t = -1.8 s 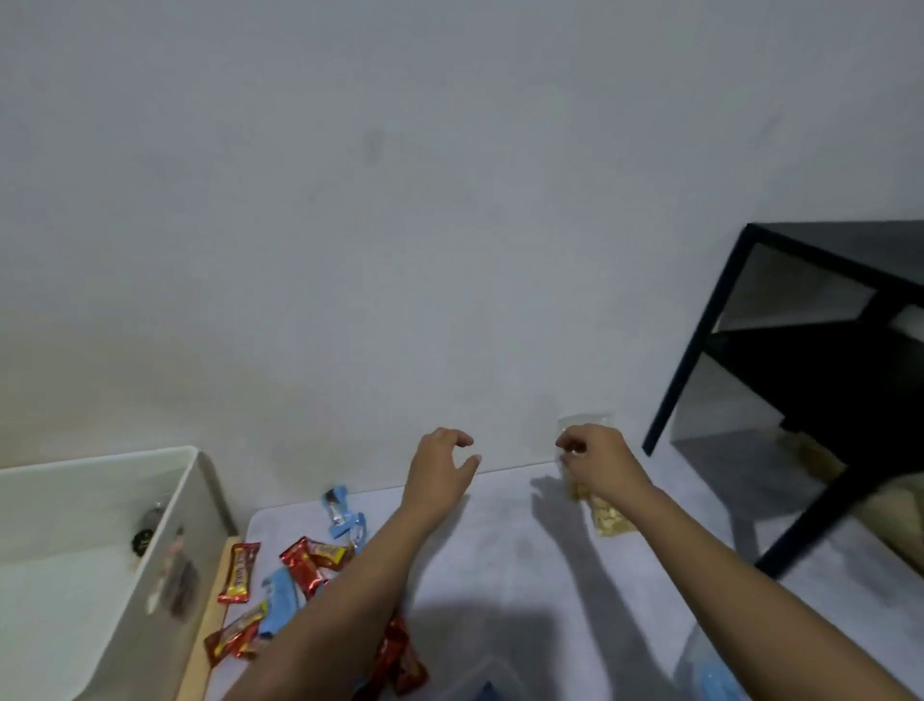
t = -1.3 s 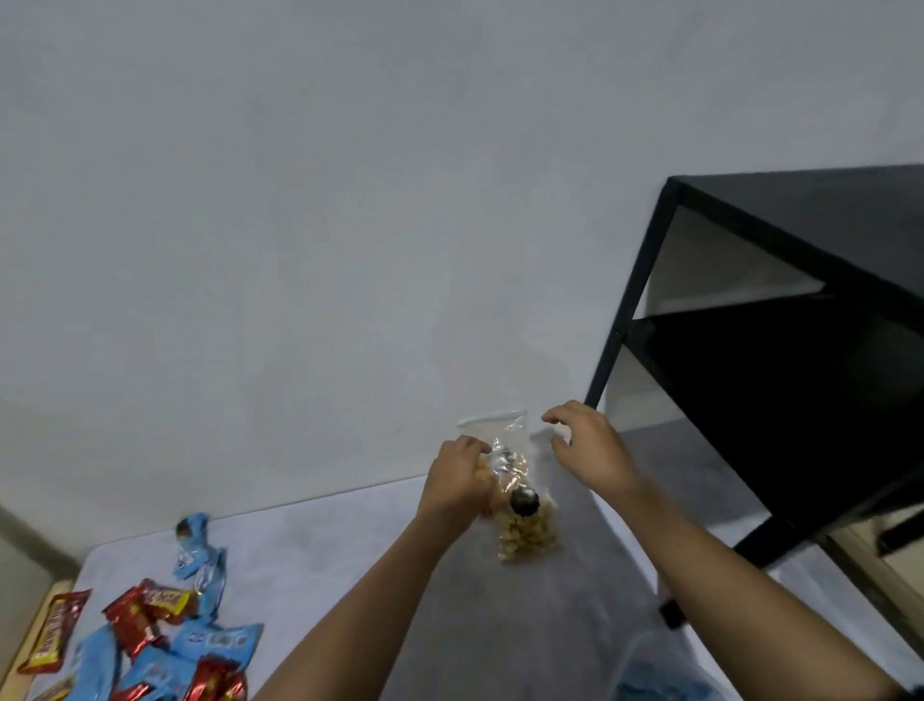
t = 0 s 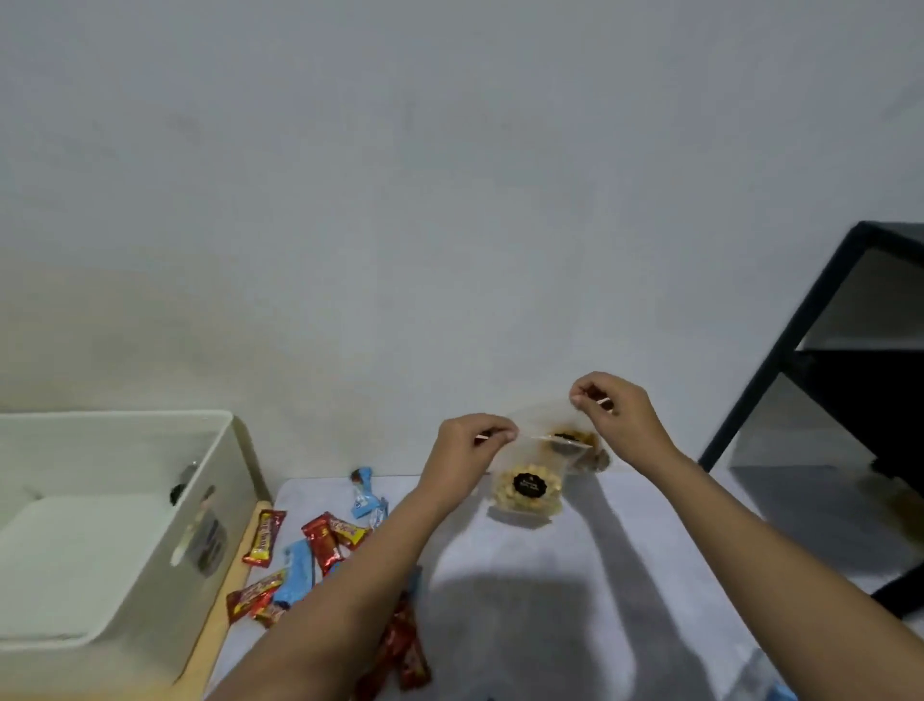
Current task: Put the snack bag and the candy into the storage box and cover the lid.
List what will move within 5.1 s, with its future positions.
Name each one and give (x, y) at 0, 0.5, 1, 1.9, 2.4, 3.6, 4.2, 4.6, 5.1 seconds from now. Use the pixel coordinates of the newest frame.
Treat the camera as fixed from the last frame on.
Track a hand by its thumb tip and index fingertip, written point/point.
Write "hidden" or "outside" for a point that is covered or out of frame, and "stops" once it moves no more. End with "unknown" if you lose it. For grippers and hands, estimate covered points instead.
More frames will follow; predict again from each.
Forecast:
clear bag of yellow snacks with black label: (530, 478) (93, 459) (121, 561) (152, 558) stops
clear bag of orange-brown snacks: (576, 439) (202, 412) (183, 514) (188, 507) stops
clear container of dark blue packets: hidden hidden hidden outside outside outside outside outside (472, 700)
clear container of light blue packets: outside outside outside outside outside (715, 676) outside outside (479, 602)
left hand: (507, 433)/(514, 432) (50, 388)/(54, 378) (82, 517)/(92, 510) (119, 464)/(126, 436) (425, 668)/(426, 616) outside outside outside/(498, 678) (419, 658)/(411, 572)
right hand: (573, 399)/(568, 404) (162, 352)/(149, 357) (165, 468)/(156, 474) (226, 466)/(231, 450) (650, 658)/(644, 619) outside outside outside (536, 654)/(546, 581)

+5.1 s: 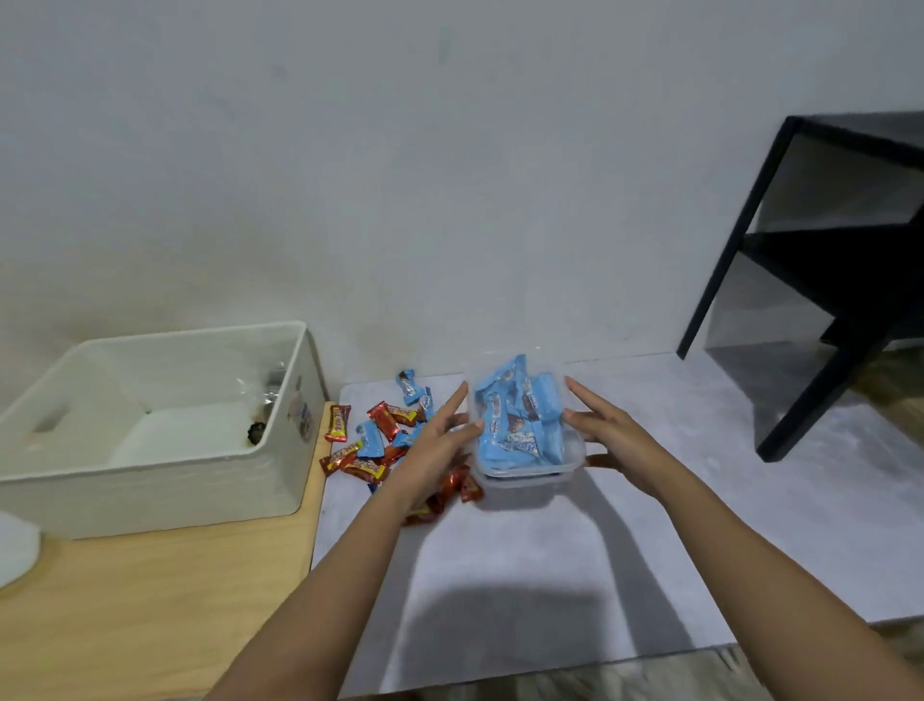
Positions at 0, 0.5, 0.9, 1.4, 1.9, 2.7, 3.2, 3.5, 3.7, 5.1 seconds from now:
clear container of dark blue packets: (523, 465) (248, 373) (168, 432) (196, 461) (192, 467) (151, 458) stops
clear container of light blue packets: (520, 416) (214, 317) (143, 383) (179, 412) (175, 417) (130, 423) stops
handful of red, yellow and dark blue candies: hidden hidden hidden hidden hidden hidden hidden (354, 453) (355, 453) (401, 414)
handful of red and light blue candies: (449, 465) (449, 465) (449, 465) (449, 465) (449, 465) (449, 465) (449, 465) (449, 465) (445, 460) (489, 428)
left hand: (488, 425)/(474, 385) (174, 334)/(175, 295) (97, 397)/(105, 353) (139, 422)/(145, 377) (69, 378)/(71, 350) (55, 366)/(54, 340) (344, 334)/(344, 303) (383, 448)/(360, 416) (381, 455)/(343, 420) (412, 408)/(405, 388)
right hand: (565, 415)/(567, 382) (251, 316)/(266, 281) (147, 404)/(183, 350) (171, 426)/(207, 376) (160, 421)/(203, 376) (117, 390)/(155, 354) (401, 346)/(426, 322) (398, 479)/(468, 421) (382, 526)/(435, 446) (468, 428)/(472, 399)

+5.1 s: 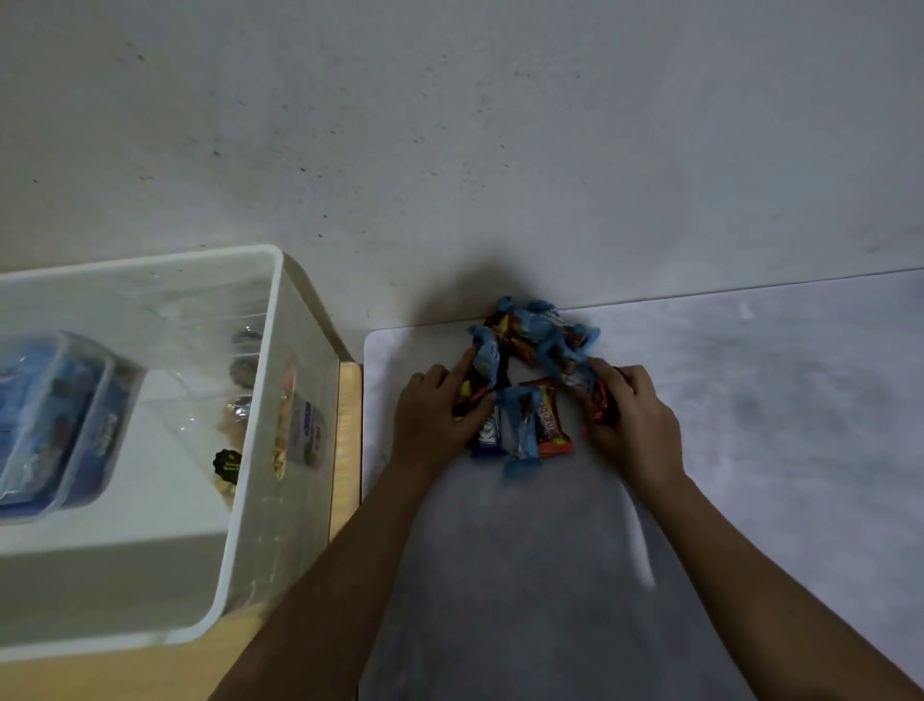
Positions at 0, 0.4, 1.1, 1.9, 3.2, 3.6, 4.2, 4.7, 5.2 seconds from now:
handful of red, yellow and dark blue candies: (469, 393) (468, 413) (64, 292) (85, 378) (134, 498) stops
handful of red and light blue candies: (598, 393) (631, 403) (306, 285) (193, 421) (165, 390) stops
handful of red, yellow and light blue candies: hidden (521, 372) (521, 372) (521, 372) (496, 355) (477, 347) (465, 352) (478, 351) (480, 349)
handful of mostly light blue candies: hidden (578, 391) (578, 391) (578, 391) (574, 358) (555, 348) (556, 356) (556, 345) (553, 345)
left hand: (492, 392)/(473, 347) (488, 414)/(455, 364) outside outside (551, 395)/(531, 343) (519, 378)/(501, 331) (516, 371)/(488, 333) (517, 372)/(483, 329) (510, 369)/(484, 330)
right hand: (582, 417)/(589, 367) (625, 426)/(626, 378) (196, 336)/(110, 252) (4, 437)/(8, 325) (569, 391)/(586, 327) (536, 367)/(538, 316) (540, 400)/(537, 327) (552, 363)/(552, 321) (558, 347)/(554, 326)

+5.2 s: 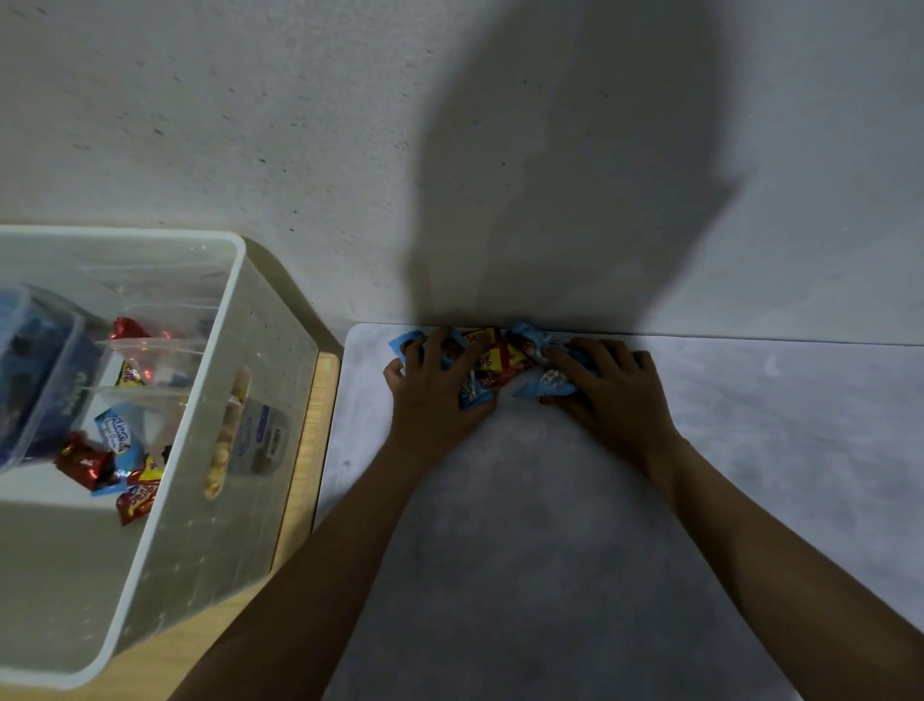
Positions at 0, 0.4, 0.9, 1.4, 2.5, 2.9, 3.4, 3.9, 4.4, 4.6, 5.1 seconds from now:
handful of red, yellow and light blue candies: (468, 360) (468, 358) (471, 359) (490, 359) (475, 358) (474, 319) (15, 294) (61, 355) (72, 443) stops
handful of mostly light blue candies: (550, 366) (550, 377) (548, 373) (551, 373) (571, 361) (595, 326) (269, 281) (193, 329) (168, 382) stops
left hand: (494, 390)/(476, 340) (499, 391)/(489, 343) (500, 390)/(489, 347) (498, 389)/(497, 347) (471, 389)/(474, 340) (464, 368)/(453, 308) outside outside outside outside outside
right hand: (550, 378)/(553, 349) (537, 399)/(545, 361) (537, 390)/(546, 354) (543, 387)/(551, 361) (553, 381)/(567, 351) (561, 380)/(590, 337) outside/(9, 349) outside outside outside outside

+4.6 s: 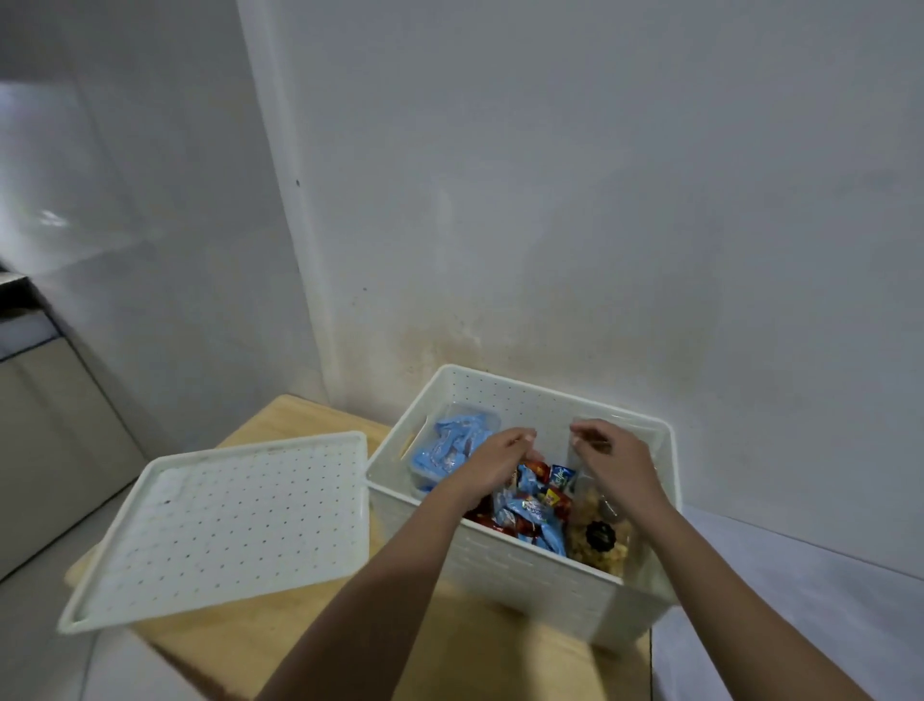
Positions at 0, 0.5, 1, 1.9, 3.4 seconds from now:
white perforated lid: (231, 525) (231, 525) (257, 523) (206, 442) (526, 467)
left hand: (532, 436)/(537, 437) (349, 399)/(360, 390) (138, 543)/(106, 512) (63, 487)/(42, 461) (437, 448)/(413, 407)
right hand: (573, 438)/(567, 424) (405, 412)/(403, 402) (290, 526)/(325, 486) (239, 455)/(306, 422) (589, 500)/(655, 515)

